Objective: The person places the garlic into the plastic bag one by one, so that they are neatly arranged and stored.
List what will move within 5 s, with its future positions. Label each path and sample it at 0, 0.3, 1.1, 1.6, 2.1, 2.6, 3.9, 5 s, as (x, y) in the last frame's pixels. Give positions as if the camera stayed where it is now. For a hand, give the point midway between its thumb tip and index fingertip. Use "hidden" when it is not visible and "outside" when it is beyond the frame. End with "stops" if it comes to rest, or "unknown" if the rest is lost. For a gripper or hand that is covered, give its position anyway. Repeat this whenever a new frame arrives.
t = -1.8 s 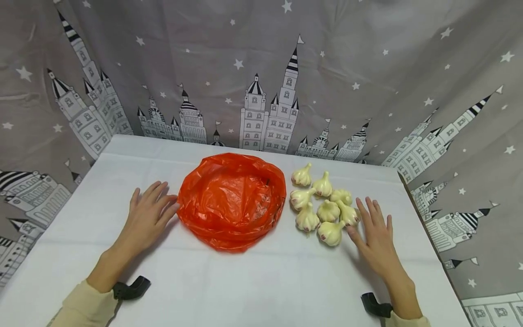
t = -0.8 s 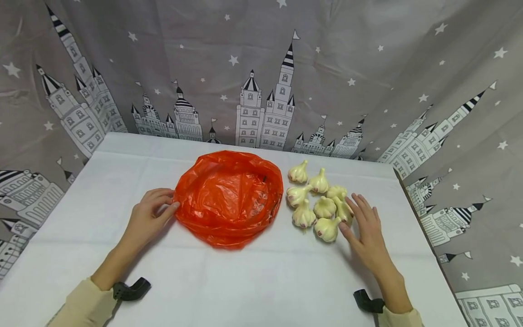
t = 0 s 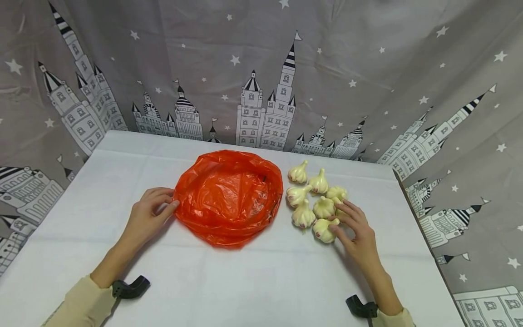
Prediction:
white garlic bulb: (324, 231) (324, 231) (324, 229) (323, 231) (319, 230) (310, 224) (286, 198) (264, 184)
right hand: (321, 223) (320, 222) (322, 222) (319, 223) (317, 222) (308, 215) (282, 186) (257, 171)

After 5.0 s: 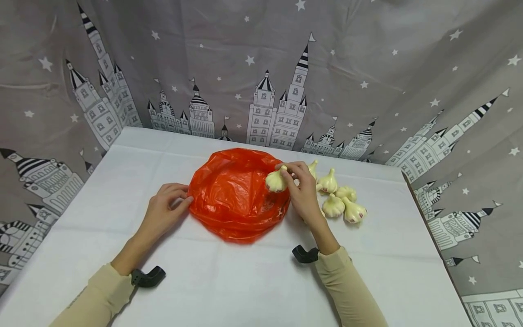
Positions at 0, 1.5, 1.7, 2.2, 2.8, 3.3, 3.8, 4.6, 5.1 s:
white garlic bulb: (276, 181) (254, 165) (248, 167) (244, 171) stops
right hand: (269, 169) (245, 152) (239, 153) (234, 158) (231, 162) (233, 160) (238, 155) (245, 163) (262, 169)

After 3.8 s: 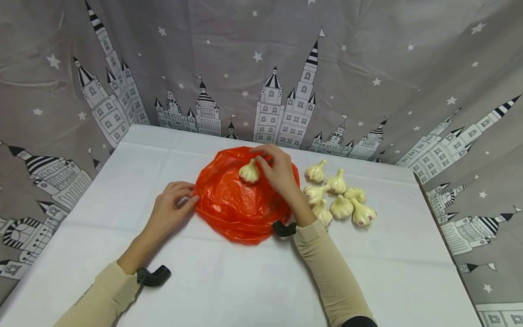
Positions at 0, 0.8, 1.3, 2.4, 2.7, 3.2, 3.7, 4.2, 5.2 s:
right hand: (245, 154) (251, 163) (269, 169) (341, 191) (336, 192) (324, 197) (322, 199) (316, 202) (313, 205)

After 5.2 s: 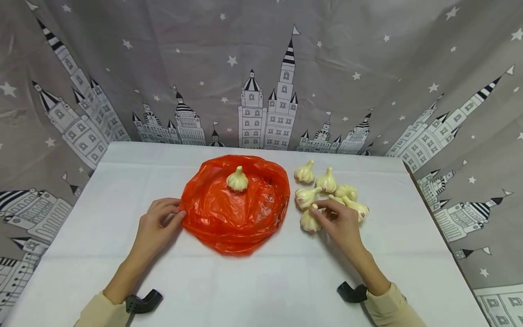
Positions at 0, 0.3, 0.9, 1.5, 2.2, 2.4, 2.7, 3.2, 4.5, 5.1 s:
white garlic bulb: (310, 220) (308, 222) (306, 213) (298, 202) (280, 183) (275, 179) (267, 173) (258, 162) (215, 167) (211, 177)
right hand: (303, 209) (302, 209) (300, 201) (291, 189) (273, 169) (268, 166) (260, 159) (252, 146) (206, 153) (200, 164)

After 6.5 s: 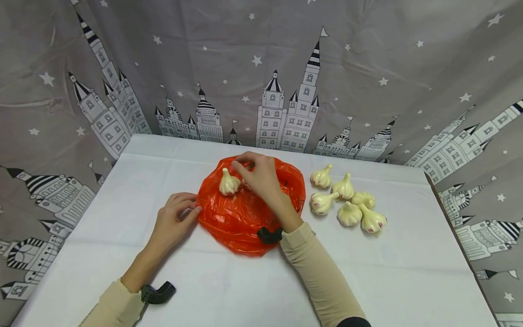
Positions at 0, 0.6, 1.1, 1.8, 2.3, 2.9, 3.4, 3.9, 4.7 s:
right hand: (224, 162) (236, 160) (243, 164) (270, 169) (288, 173) (313, 178) (337, 185) (367, 195) (362, 206)

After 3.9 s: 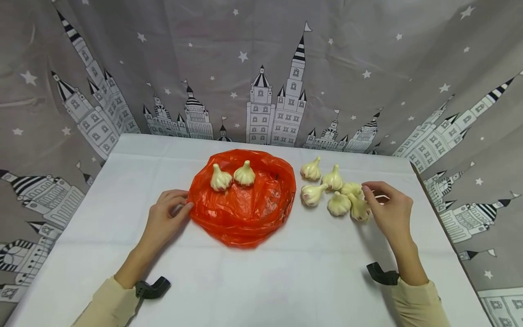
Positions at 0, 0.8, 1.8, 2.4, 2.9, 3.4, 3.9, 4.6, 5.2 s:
white garlic bulb: (360, 209) (360, 209) (363, 215) (370, 206) (369, 202) (358, 196) (337, 189) (304, 178) (283, 169)
right hand: (354, 185) (349, 197) (348, 202) (358, 192) (360, 187) (348, 181) (328, 173) (293, 163) (272, 154)

